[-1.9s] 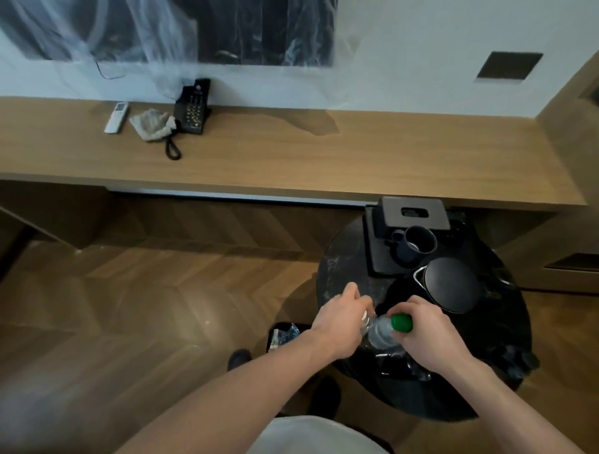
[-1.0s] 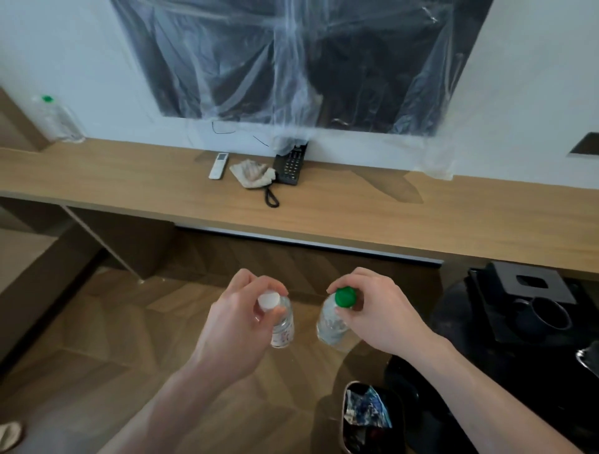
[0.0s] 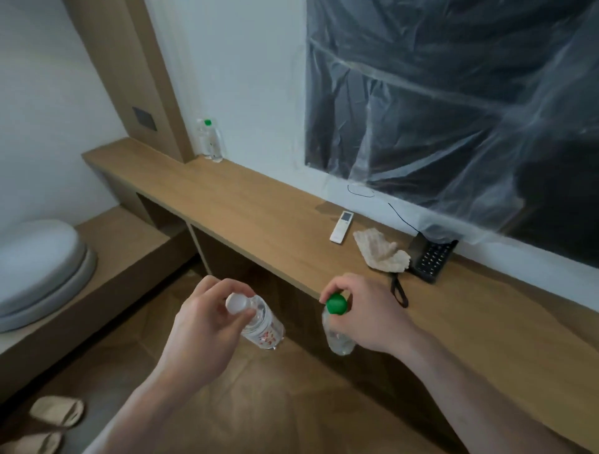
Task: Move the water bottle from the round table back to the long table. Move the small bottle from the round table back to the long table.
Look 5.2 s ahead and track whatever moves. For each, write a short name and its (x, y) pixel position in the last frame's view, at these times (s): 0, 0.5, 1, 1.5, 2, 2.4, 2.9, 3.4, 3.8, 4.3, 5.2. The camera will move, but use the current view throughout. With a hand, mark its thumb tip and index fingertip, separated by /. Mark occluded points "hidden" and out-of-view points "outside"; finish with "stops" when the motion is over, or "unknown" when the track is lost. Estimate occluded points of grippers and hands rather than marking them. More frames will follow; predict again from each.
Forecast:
white-capped water bottle with red print: (258, 323) (150, 252) (142, 201) (166, 164) (178, 165) (199, 150) (217, 144) stops
green-capped water bottle: (337, 328) (220, 252) (212, 214) (219, 182) (231, 174) (220, 166) (221, 162) (227, 144) stops
left hand: (255, 307)/(255, 296) (143, 225)/(141, 215) (134, 169)/(136, 162) (163, 143)/(162, 137) (178, 147)/(176, 141) (195, 136)/(196, 131) (212, 127)/(215, 124) (208, 131)/(217, 123) (206, 131)/(218, 123) (174, 133)/(184, 122) (170, 135)/(182, 126)
right hand: (327, 318)/(324, 306) (213, 232)/(212, 221) (202, 191)/(198, 182) (213, 167)/(211, 161) (225, 159)/(222, 152) (215, 154)/(214, 148) (217, 149)/(215, 143) (224, 132)/(222, 127) (227, 134)/(228, 128) (200, 138)/(210, 125) (188, 159)/(205, 148)

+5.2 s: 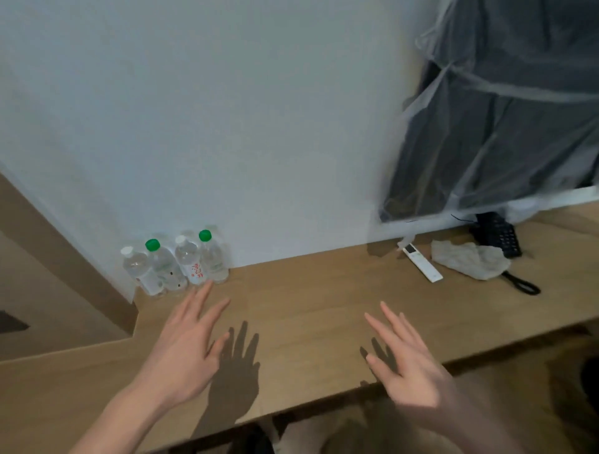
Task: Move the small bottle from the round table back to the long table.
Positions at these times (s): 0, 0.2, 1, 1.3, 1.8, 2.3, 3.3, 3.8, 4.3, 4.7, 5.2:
left hand: (228, 330)/(227, 293) (350, 346)/(345, 304) outside outside outside outside outside outside outside outside outside
right hand: (368, 349)/(364, 306) (484, 428)/(473, 368) outside outside outside outside outside outside outside outside outside

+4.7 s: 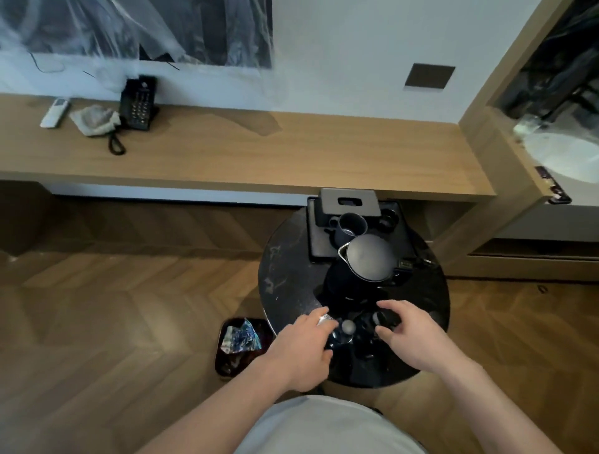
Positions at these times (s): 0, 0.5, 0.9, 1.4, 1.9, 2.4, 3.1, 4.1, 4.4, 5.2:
small black bottle: (341, 333) (350, 332) (332, 332) (255, 331) (34, 361) outside outside outside outside outside
small black bottle with label: (376, 325) (376, 322) (366, 326) (307, 324) (82, 328) outside outside outside outside outside
left hand: (329, 348)/(336, 314) (348, 350)/(353, 314) (336, 336)/(337, 319) (249, 331)/(244, 309) outside outside outside outside outside outside
right hand: (375, 326)/(377, 300) (375, 327)/(366, 306) (372, 330)/(365, 319) (308, 332)/(305, 321) (81, 334)/(74, 316) outside outside outside outside outside

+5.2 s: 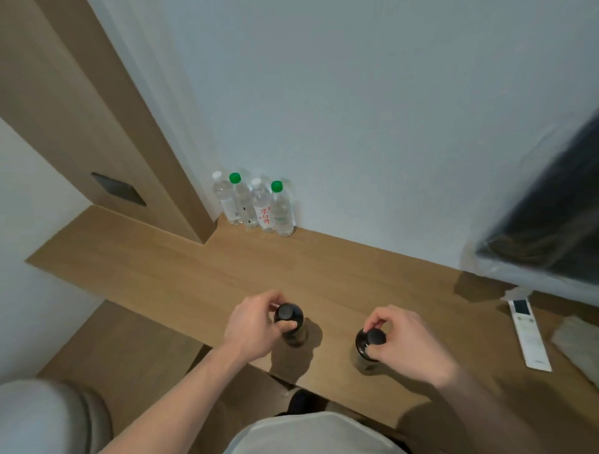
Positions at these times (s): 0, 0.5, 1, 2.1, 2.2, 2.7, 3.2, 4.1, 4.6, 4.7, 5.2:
small black bottle: (292, 324) (288, 278) (305, 235) (302, 223) (300, 223) stops
small black bottle with label: (368, 350) (353, 325) (349, 282) (319, 226) stops
left hand: (297, 322)/(289, 308) (288, 268)/(280, 257) (298, 223)/(300, 212) (289, 213)/(298, 201) (287, 220)/(295, 202) (263, 256)/(270, 231) (280, 300)/(292, 261) outside unknown
right hand: (369, 350)/(367, 338) (347, 315)/(348, 301) (343, 266)/(343, 256) (319, 217)/(319, 203) (318, 221)/(320, 204) (306, 250)/(316, 219) (326, 310)/(340, 268) unknown

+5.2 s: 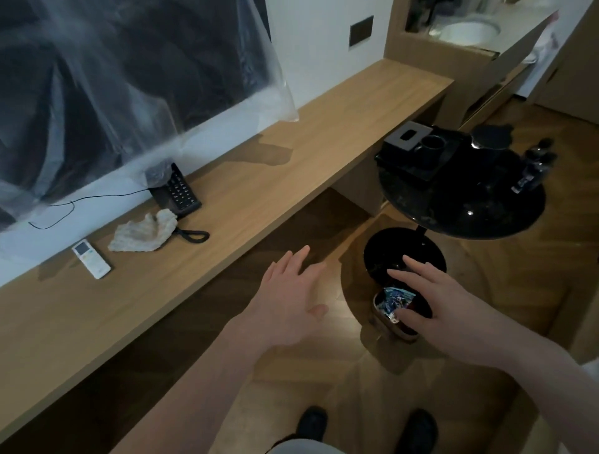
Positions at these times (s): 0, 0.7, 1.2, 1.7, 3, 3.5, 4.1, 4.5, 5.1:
small black bottle: hidden hidden hidden (592, 121) (587, 132) outside outside outside outside
small black bottle with label: hidden hidden hidden (598, 115) (567, 136) (580, 143) outside outside (510, 273)
left hand: (330, 303)/(328, 256) (443, 250)/(417, 215) (497, 198)/(479, 170) (562, 181)/(527, 164) (567, 160)/(546, 151) (571, 166)/(572, 161) outside outside (493, 359)/(492, 365)
right hand: (394, 309)/(387, 263) (513, 224)/(488, 196) (550, 182)/(526, 162) (581, 157)/(552, 149) (563, 149)/(543, 147) (559, 156)/(561, 155) outside/(598, 185) outside (454, 281)/(436, 271)

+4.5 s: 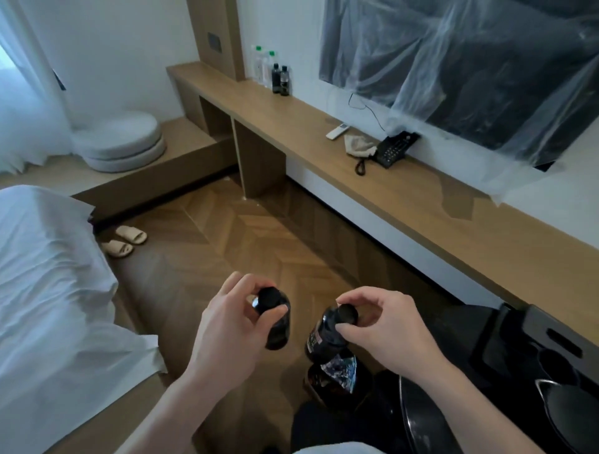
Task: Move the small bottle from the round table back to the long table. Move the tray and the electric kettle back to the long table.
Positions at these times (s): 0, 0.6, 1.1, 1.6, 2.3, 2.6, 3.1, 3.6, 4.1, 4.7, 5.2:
small black bottle: (273, 319) (240, 173) (214, 117) (189, 82) (224, 59) (236, 57) (258, 70) (280, 75) (290, 72) stops
small black bottle with label: (329, 334) (285, 187) (262, 130) (231, 90) (253, 68) (268, 63) (276, 71) (283, 67) (289, 66) (289, 66) (279, 43)
left hand: (283, 308)/(276, 295) (246, 181)/(242, 167) (218, 122)/(216, 110) (195, 88)/(194, 77) (226, 62)/(226, 55) (238, 58)/(238, 52) (261, 71)/(260, 66) (281, 74)/(284, 70) (289, 69)/(293, 68) (274, 69)/(282, 64) (268, 48)/(276, 48)
right hand: (339, 327)/(340, 307) (293, 199)/(298, 185) (268, 139)/(270, 130) (240, 101)/(242, 92) (259, 80)/(260, 73) (272, 73)/(273, 67) (279, 80)/(281, 75) (285, 76)/(288, 72) (293, 72)/(293, 68) (291, 70)/(296, 68) (276, 50)/(283, 47)

